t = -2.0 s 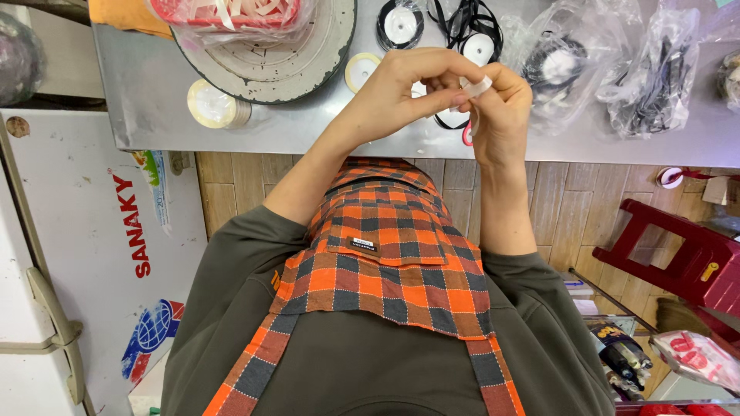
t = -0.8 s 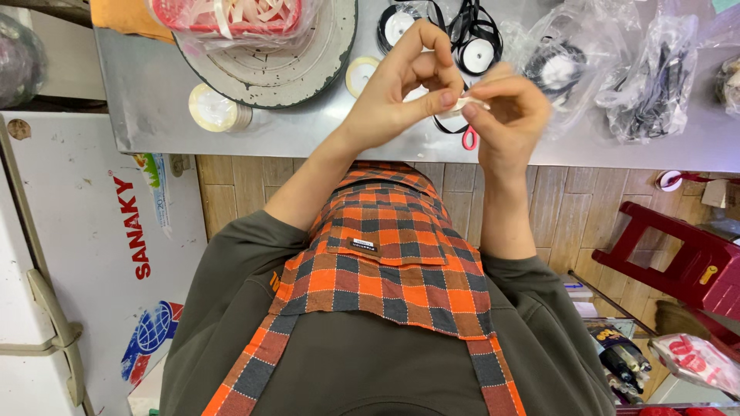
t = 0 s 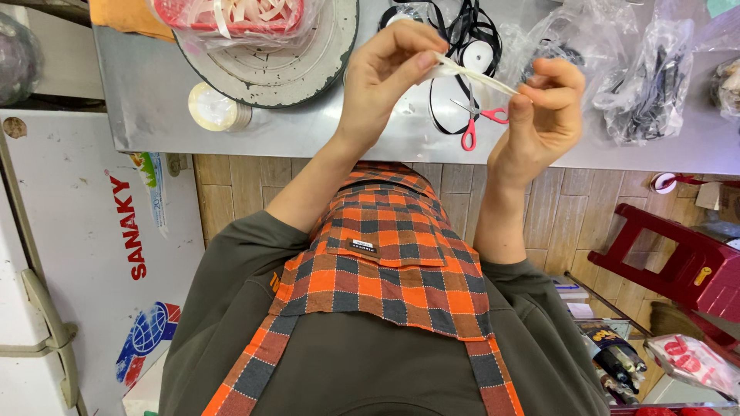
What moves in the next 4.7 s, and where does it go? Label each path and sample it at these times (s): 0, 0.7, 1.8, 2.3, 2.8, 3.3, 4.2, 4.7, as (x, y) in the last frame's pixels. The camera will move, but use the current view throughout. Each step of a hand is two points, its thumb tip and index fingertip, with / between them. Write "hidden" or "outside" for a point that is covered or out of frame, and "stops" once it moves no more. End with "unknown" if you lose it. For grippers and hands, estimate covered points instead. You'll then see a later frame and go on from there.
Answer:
cream satin ribbon bow: (468, 73) (458, 81) (468, 97) (477, 104) (496, 113) (482, 112) (461, 110) (456, 102)
left hand: (429, 57)/(434, 51) (456, 92)/(441, 37) (452, 87)/(450, 97) (457, 116)/(458, 57) (453, 135)/(434, 94) (439, 110)/(450, 68) (448, 98)/(455, 85) (446, 89)/(452, 73)
right hand: (512, 94)/(521, 97) (510, 90)/(516, 94) (504, 91)/(511, 62) (536, 85)/(535, 78) (540, 67)/(570, 65) (508, 88)/(532, 101) (467, 100)/(487, 121) (466, 88)/(478, 94)

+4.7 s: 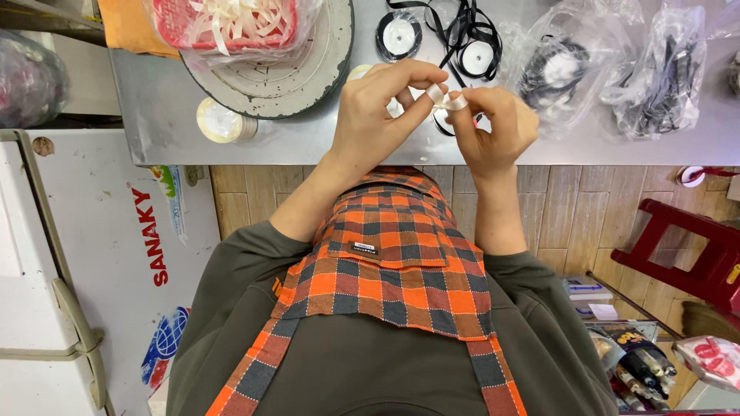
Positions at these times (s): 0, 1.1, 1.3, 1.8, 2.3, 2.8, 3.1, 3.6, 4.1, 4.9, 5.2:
cream satin ribbon bow: (445, 103) (458, 104) (465, 106) (448, 101) (452, 100) (454, 93) (454, 91) (451, 98) (463, 78) (482, 82) (479, 83)
left hand: (434, 90)/(438, 74) (442, 110)/(428, 55) (442, 113)/(427, 60) (425, 103)/(447, 76) (439, 82)/(426, 85) (434, 78)/(417, 85) (440, 71)/(417, 52) (446, 108)/(447, 54) (456, 95)/(448, 84) (458, 122)/(460, 79) (457, 110)/(454, 96)
right hand: (455, 88)/(467, 94) (481, 90)/(500, 103) (480, 87)/(501, 108) (469, 92)/(474, 90) (465, 87)/(487, 102) (474, 88)/(486, 118) (460, 92)/(491, 89) (455, 105)/(463, 98) (467, 83)/(473, 85) (484, 88)/(496, 87) (485, 90)/(496, 84)

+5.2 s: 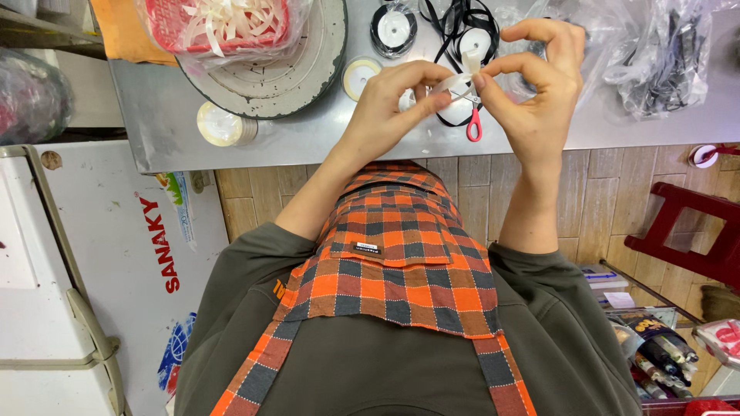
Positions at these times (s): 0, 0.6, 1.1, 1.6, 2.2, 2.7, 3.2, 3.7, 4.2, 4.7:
cream satin ribbon bow: (468, 75) (446, 77) (426, 48) (415, 44) (421, 67) (259, 25) hidden hidden hidden hidden
red-handled scissors: (475, 109) (475, 109) (482, 106) (479, 108) (420, 135) (444, 128) (468, 107) (639, 122) stops
cream satin ribbon bow: hidden hidden hidden hidden hidden hidden hidden (397, 105) (368, 155) (381, 128)
left hand: (448, 104)/(444, 90) (432, 113)/(416, 101) (424, 106)/(434, 67) (414, 110)/(424, 65) (413, 128)/(428, 84) (288, 39)/(265, 4) (363, 107)/(355, 68) (395, 97)/(406, 84) (353, 124)/(370, 120) (381, 129)/(381, 129)
right hand: (475, 82)/(486, 76) (482, 89)/(486, 75) (479, 136)/(492, 108) (482, 137)/(488, 114) (440, 169)/(432, 138) (452, 150)/(452, 122) (471, 110)/(483, 102) (398, 100)/(405, 101) (406, 126)/(406, 120) (391, 123)/(392, 126)

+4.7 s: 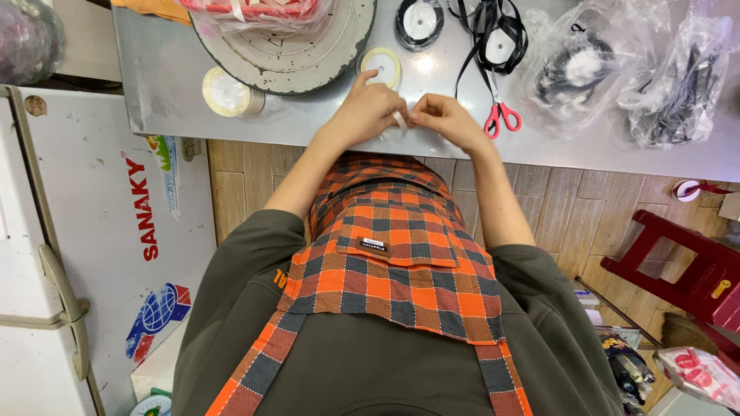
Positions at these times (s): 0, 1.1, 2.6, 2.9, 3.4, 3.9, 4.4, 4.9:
cream satin ribbon bow: (400, 120) (552, 116) (588, 144) (576, 149) (575, 156) (566, 169) (593, 180) (599, 150)
left hand: (400, 121)/(400, 121) (512, 116)/(517, 111) (578, 151)/(610, 141) (574, 153)/(599, 141) (565, 163)/(598, 152) (573, 158)/(593, 115) (585, 179)/(599, 164) (589, 121)/(592, 100)
right hand: (412, 116)/(411, 119) (636, 132)/(604, 127) (593, 139)/(584, 129) (572, 145)/(569, 135) (569, 159)/(567, 146) (574, 181)/(572, 171) (593, 185)/(614, 185) (637, 184)/(640, 178)

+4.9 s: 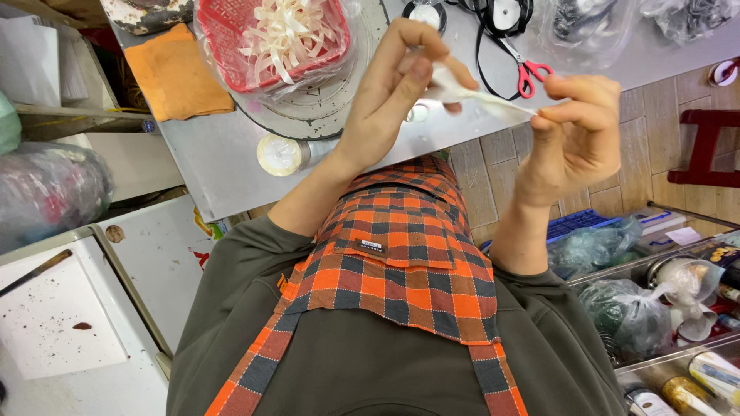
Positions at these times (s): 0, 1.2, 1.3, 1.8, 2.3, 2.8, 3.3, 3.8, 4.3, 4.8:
cream satin ribbon bow: (476, 97) (468, 104) (470, 106) (473, 114) (494, 107) (493, 109) (462, 118) (478, 117) (471, 109) (486, 107)
left hand: (437, 76)/(441, 54) (461, 105)/(444, 56) (459, 102)/(444, 56) (462, 112)/(443, 70) (466, 128)/(453, 78) (464, 103)/(482, 79) (458, 88)/(457, 79) (465, 107)/(466, 93) (447, 97)/(438, 94) (465, 138)/(449, 67)
right hand: (531, 114)/(548, 106) (465, 113)/(474, 100) (468, 116)/(473, 105) (469, 129)/(473, 119) (496, 113)/(500, 106) (496, 116)/(502, 102) (483, 120)/(517, 93) (514, 99)/(500, 95) (515, 92)/(518, 80) (531, 88)/(539, 76)

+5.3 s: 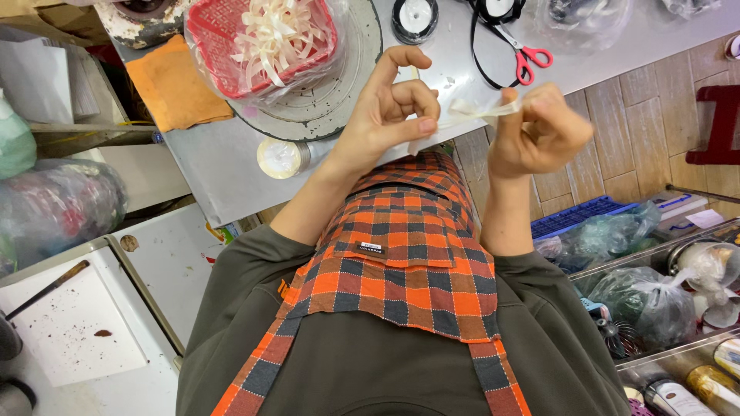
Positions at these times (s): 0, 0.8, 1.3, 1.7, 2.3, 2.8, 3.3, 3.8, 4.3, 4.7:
cream satin ribbon bow: (476, 112) (470, 110) (469, 105) (461, 99) (457, 94) (460, 95) (448, 99) (443, 97) (460, 88) (465, 85)
left hand: (431, 125)/(424, 67) (448, 105)/(463, 70) (450, 92)/(451, 81) (442, 85)/(426, 81) (443, 95)/(428, 55) (443, 83)/(446, 64) (431, 90)/(429, 87) (421, 90)/(425, 62) (442, 104)/(439, 61) (444, 116)/(439, 77)
right hand: (508, 98)/(544, 103) (487, 98)/(502, 97) (483, 90)/(502, 89) (485, 84)/(510, 110) (476, 81)/(503, 105) (476, 80)/(497, 88) (464, 85)/(490, 83) (469, 116)/(475, 78) (462, 88)/(470, 82) (476, 85)/(475, 84)

